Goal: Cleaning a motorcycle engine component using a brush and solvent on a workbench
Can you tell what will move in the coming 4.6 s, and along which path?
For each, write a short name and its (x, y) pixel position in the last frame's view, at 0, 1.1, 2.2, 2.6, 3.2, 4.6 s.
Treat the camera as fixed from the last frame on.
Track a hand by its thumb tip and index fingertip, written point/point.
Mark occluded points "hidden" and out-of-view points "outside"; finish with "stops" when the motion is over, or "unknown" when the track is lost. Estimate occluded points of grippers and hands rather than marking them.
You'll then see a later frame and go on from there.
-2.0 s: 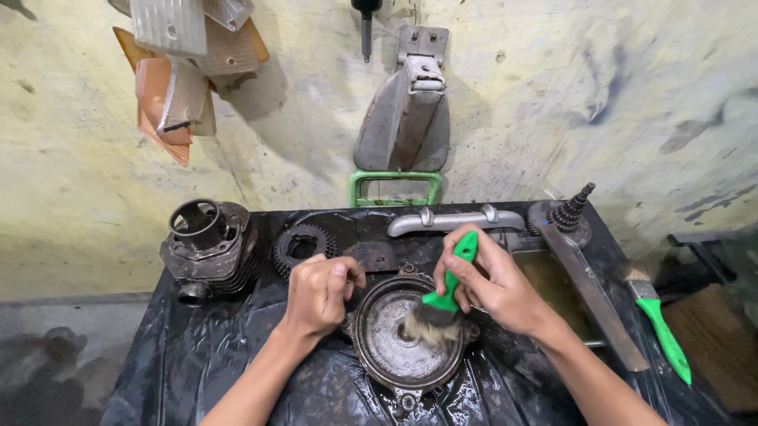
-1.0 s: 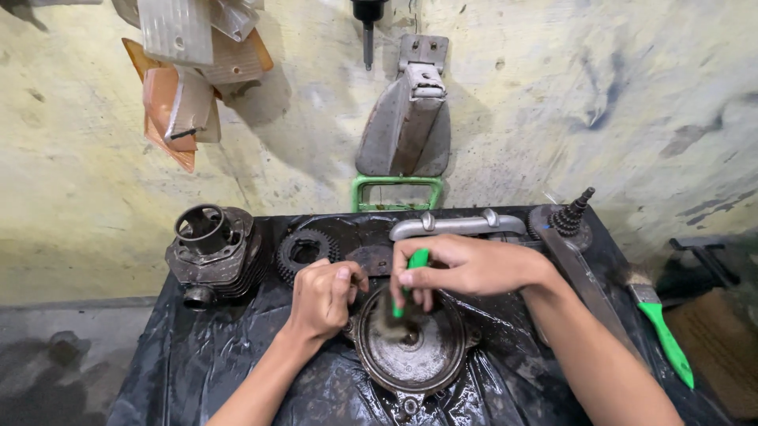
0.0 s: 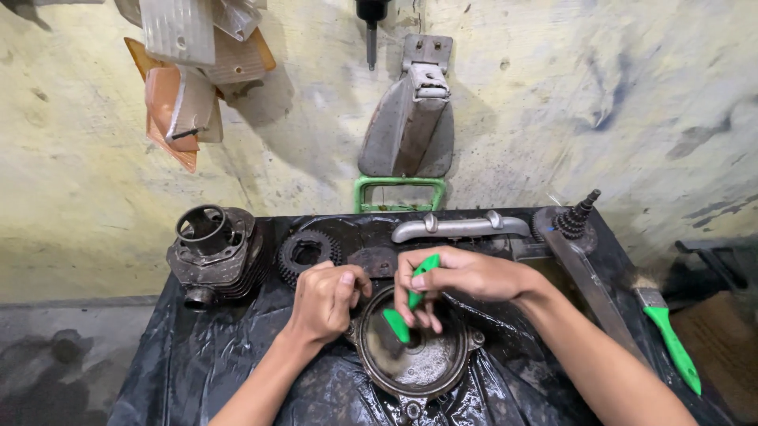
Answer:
green-handled paintbrush: (403, 316) (401, 311) (408, 290) (441, 277) (428, 277) (430, 321)
right hand: (406, 281)/(412, 294) (406, 283)/(411, 303) (417, 258)/(404, 282) (440, 241)/(434, 260) (433, 240)/(427, 259) (422, 277)/(420, 295)

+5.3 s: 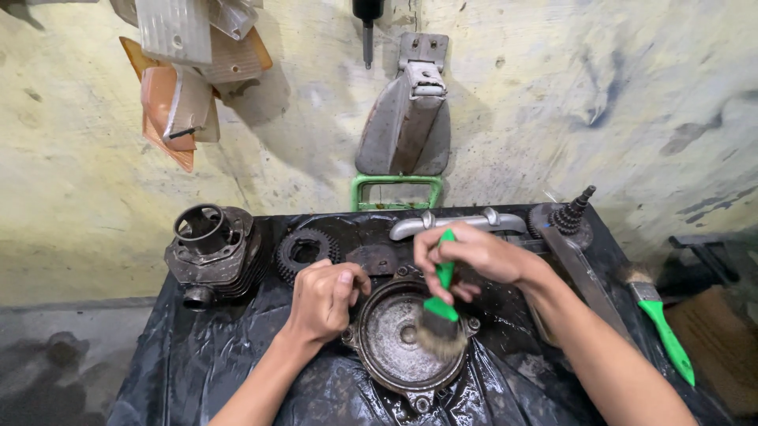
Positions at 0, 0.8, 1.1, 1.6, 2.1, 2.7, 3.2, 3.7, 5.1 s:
green-handled paintbrush: (442, 296) (420, 271) (432, 310) (420, 320) (405, 312) (420, 318) (416, 317) (422, 319) (393, 296)
right hand: (430, 257)/(431, 272) (428, 229)/(421, 242) (419, 267)/(417, 284) (411, 279)/(411, 299) (402, 268)/(401, 286) (409, 276)/(406, 293) (404, 272)/(404, 289) (408, 276)/(407, 294) (392, 243)/(382, 257)

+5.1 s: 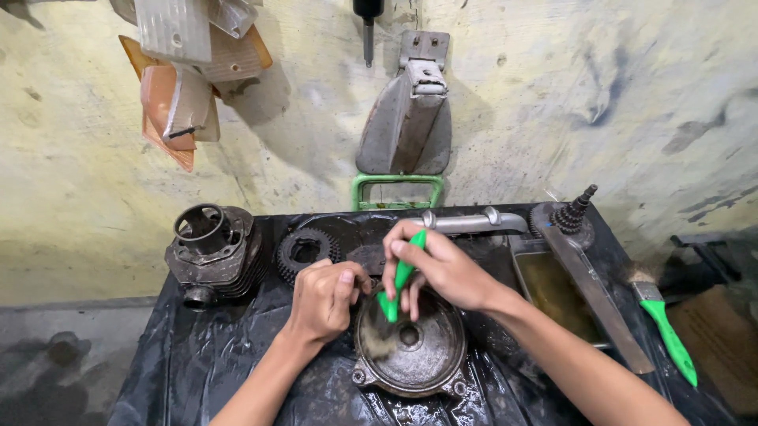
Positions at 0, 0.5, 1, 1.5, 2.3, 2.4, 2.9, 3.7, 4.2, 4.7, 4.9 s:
green-handled paintbrush: (393, 296) (406, 272) (404, 275) (414, 268) (434, 303) (436, 271) (423, 270) (393, 311) (411, 324) (401, 320) (434, 283)
right hand: (392, 243)/(383, 256) (411, 219)/(403, 225) (407, 223)/(397, 230) (414, 212)/(405, 220) (409, 252)/(406, 262) (421, 218)/(414, 225) (424, 212)/(420, 217) (384, 263)/(377, 271) (391, 279)/(381, 296) (396, 279)/(398, 299) (419, 246)/(419, 263)

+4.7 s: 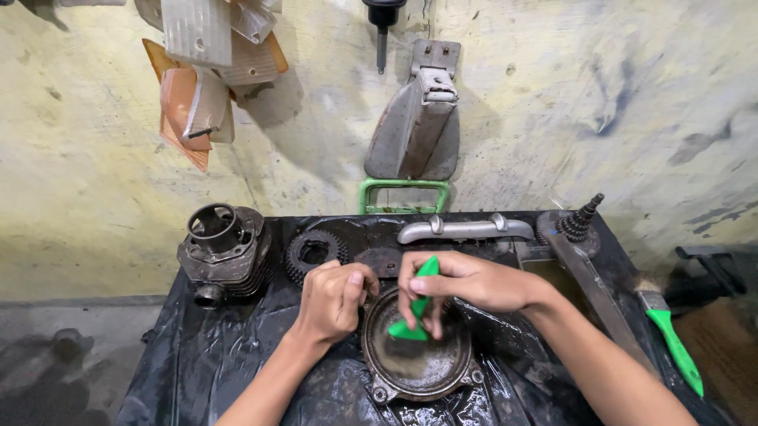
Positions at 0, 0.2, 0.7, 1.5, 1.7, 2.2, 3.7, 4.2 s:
green-handled paintbrush: (412, 321) (443, 286) (435, 282) (406, 311) (434, 287) (403, 306) (422, 335) (445, 326)
right hand: (408, 280)/(408, 300) (429, 249)/(429, 265) (427, 247)/(426, 260) (412, 306)/(404, 304) (430, 276)/(426, 280) (408, 298)/(406, 307) (406, 317)/(404, 324) (423, 313)/(429, 325)

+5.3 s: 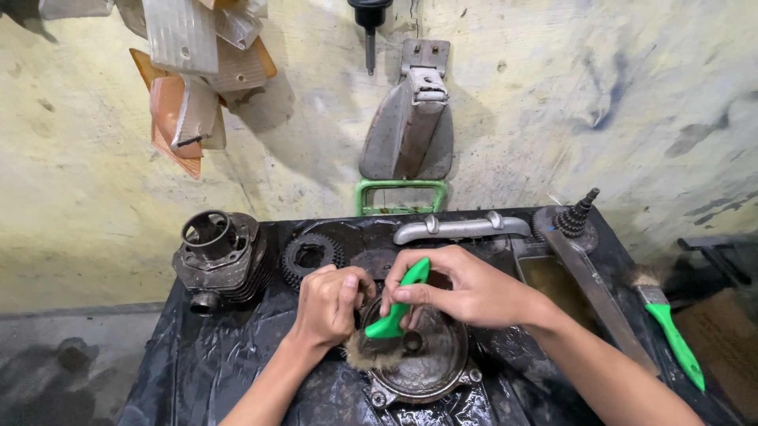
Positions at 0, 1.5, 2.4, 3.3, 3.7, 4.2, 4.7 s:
green-handled paintbrush: (387, 319) (418, 286) (420, 290) (401, 284) (425, 272) (411, 272) (452, 266)
left hand: (352, 276)/(371, 289) (362, 273)/(363, 249) (362, 287)/(361, 236) (361, 284)/(359, 280) (365, 284)/(362, 279) (365, 280)/(363, 268) (364, 276)/(362, 266)
right hand: (390, 292)/(390, 303) (406, 267)/(409, 271) (411, 281)/(403, 278) (402, 266)/(399, 269) (411, 246)/(410, 248) (409, 244)/(404, 245) (439, 227)/(439, 230)

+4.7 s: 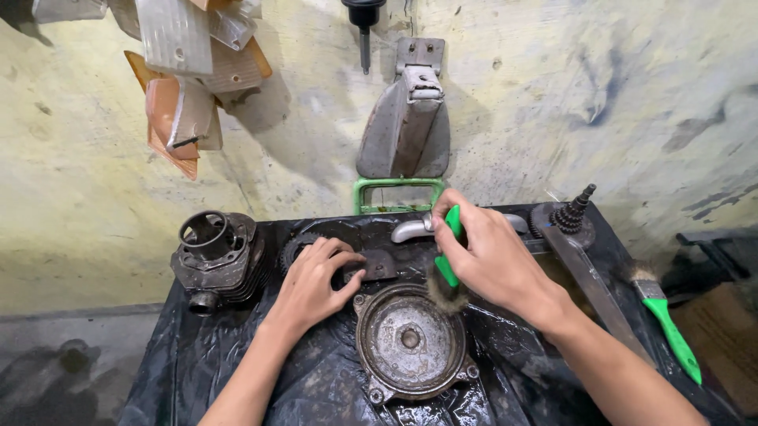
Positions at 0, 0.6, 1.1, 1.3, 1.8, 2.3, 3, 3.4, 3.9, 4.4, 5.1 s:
green-handled paintbrush: (448, 263) (439, 258) (448, 275) (460, 309) (461, 309) (468, 318) (469, 333) (443, 349) (388, 359) (394, 359) (375, 318)
left hand: (362, 274)/(360, 264) (363, 271)/(361, 262) (362, 271)/(361, 263) (362, 272)/(359, 264) (362, 271)/(360, 263) (363, 270)/(360, 260) (362, 270)/(360, 260) (363, 270)/(362, 260) (362, 270)/(361, 259) (361, 270)/(361, 259) (345, 256)/(358, 247)
right hand: (434, 224)/(434, 227) (427, 221)/(426, 228) (444, 263)/(440, 265) (438, 290)/(441, 300) (437, 289)/(443, 303) (453, 304)/(463, 312) (437, 313)/(443, 316) (415, 330)/(420, 335) (399, 349)/(396, 358) (402, 354)/(400, 361) (371, 294)/(372, 300)

